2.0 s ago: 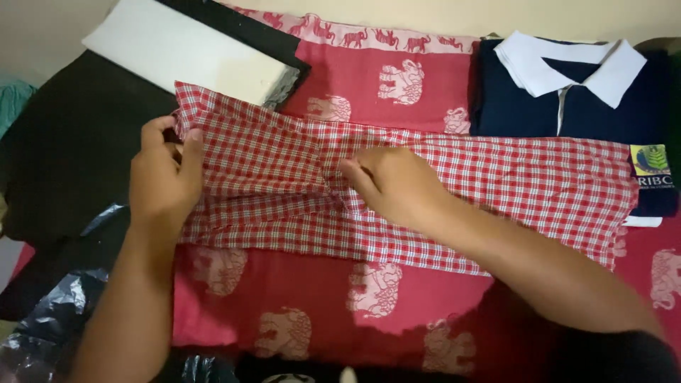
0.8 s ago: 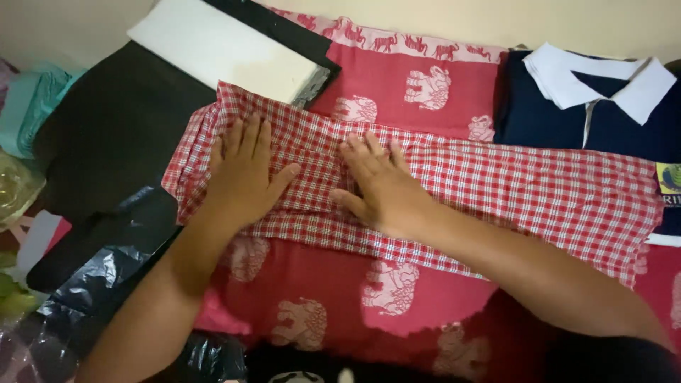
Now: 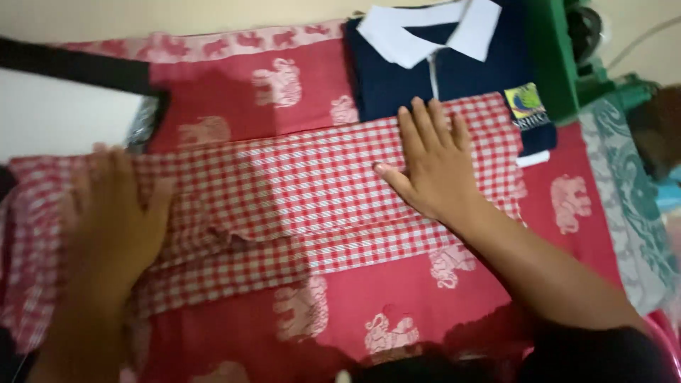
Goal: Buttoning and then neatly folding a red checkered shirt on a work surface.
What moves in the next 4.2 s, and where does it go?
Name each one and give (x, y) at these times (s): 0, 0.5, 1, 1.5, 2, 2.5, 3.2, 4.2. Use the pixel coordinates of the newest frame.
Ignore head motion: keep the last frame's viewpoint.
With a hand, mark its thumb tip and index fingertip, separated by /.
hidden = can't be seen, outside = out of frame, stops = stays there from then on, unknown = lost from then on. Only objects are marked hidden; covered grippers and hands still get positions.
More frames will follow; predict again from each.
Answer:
red checkered shirt: (266, 207) (340, 187) (327, 195) (321, 203) (279, 216) (269, 218) (276, 214) (265, 222)
right hand: (376, 170)/(400, 110) (510, 128)/(538, 124) (499, 136)/(516, 134) (520, 126)/(528, 118) (342, 203)/(346, 160) (407, 185)/(404, 164) (402, 175)/(406, 168) (389, 183)/(400, 165)

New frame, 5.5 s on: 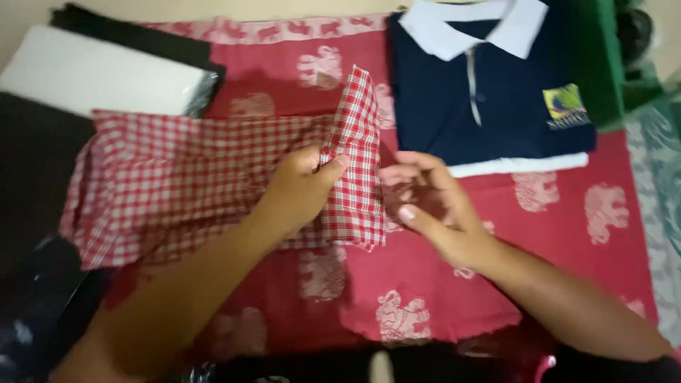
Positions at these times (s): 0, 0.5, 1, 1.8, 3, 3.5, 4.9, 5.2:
red checkered shirt: (234, 183) (173, 185) (157, 195) (307, 181) (307, 172) (307, 172) (313, 153) (337, 149)
left hand: (357, 157)/(339, 182) (89, 181)/(99, 174) (53, 191)/(51, 197) (234, 163)/(209, 165) (285, 162)/(271, 121) (238, 125)/(214, 118) (245, 170)/(244, 139) (212, 175)/(190, 138)
right hand: (397, 212)/(397, 153) (379, 212)/(375, 178) (263, 184)/(264, 188) (405, 166)/(413, 131) (340, 199)/(336, 142) (278, 261)/(272, 218) (337, 181)/(312, 159) (432, 131)/(420, 95)

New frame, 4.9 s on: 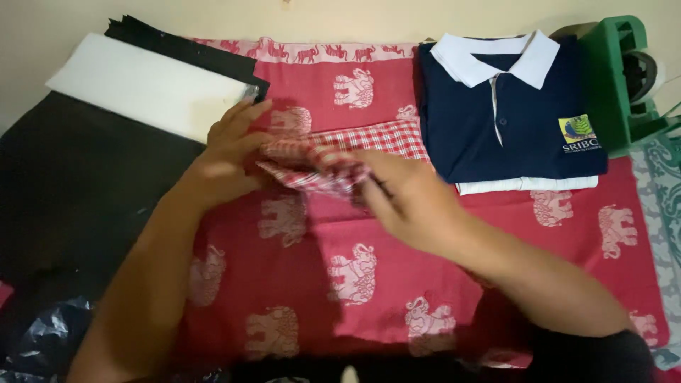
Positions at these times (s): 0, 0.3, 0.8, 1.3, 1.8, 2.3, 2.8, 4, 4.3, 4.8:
red checkered shirt: (340, 160) (371, 152) (351, 186) (351, 183) (355, 181) stops
left hand: (273, 174)/(275, 146) (256, 171)/(239, 138) (256, 100)/(237, 135) (295, 129)/(280, 136) (297, 123)/(303, 117) (292, 125)/(267, 84) (295, 126)/(275, 105) (347, 174)/(333, 131) (332, 166)/(322, 126) (369, 215)/(360, 152)
right hand: (365, 183)/(343, 163) (460, 137)/(448, 107) (419, 113)/(422, 90) (321, 102)/(330, 96) (328, 91)/(329, 92) (392, 59)/(403, 66) (404, 112)/(406, 88) (357, 134)/(341, 104) (366, 206)/(364, 160) (362, 235)/(353, 179)

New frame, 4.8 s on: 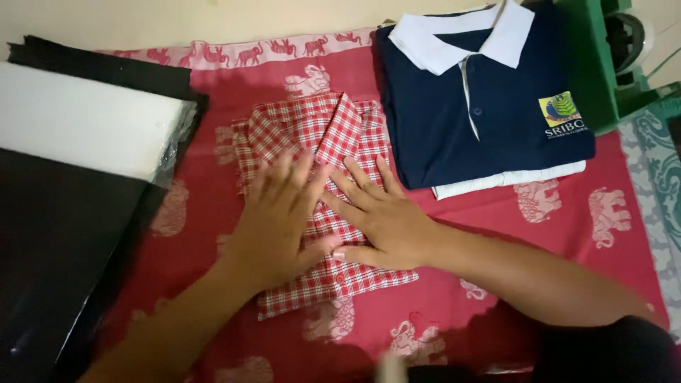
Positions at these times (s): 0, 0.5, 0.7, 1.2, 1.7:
red checkered shirt: (322, 207) (322, 207) (322, 207) (329, 203) (336, 193)
left hand: (341, 237)/(322, 167) (311, 201)/(296, 153) (307, 200)/(297, 154) (271, 174)/(236, 196) (274, 164)/(258, 176)
right hand: (337, 258)/(320, 196) (332, 272)/(322, 201) (332, 271)/(314, 213) (379, 180)/(395, 167) (369, 164)/(392, 145)

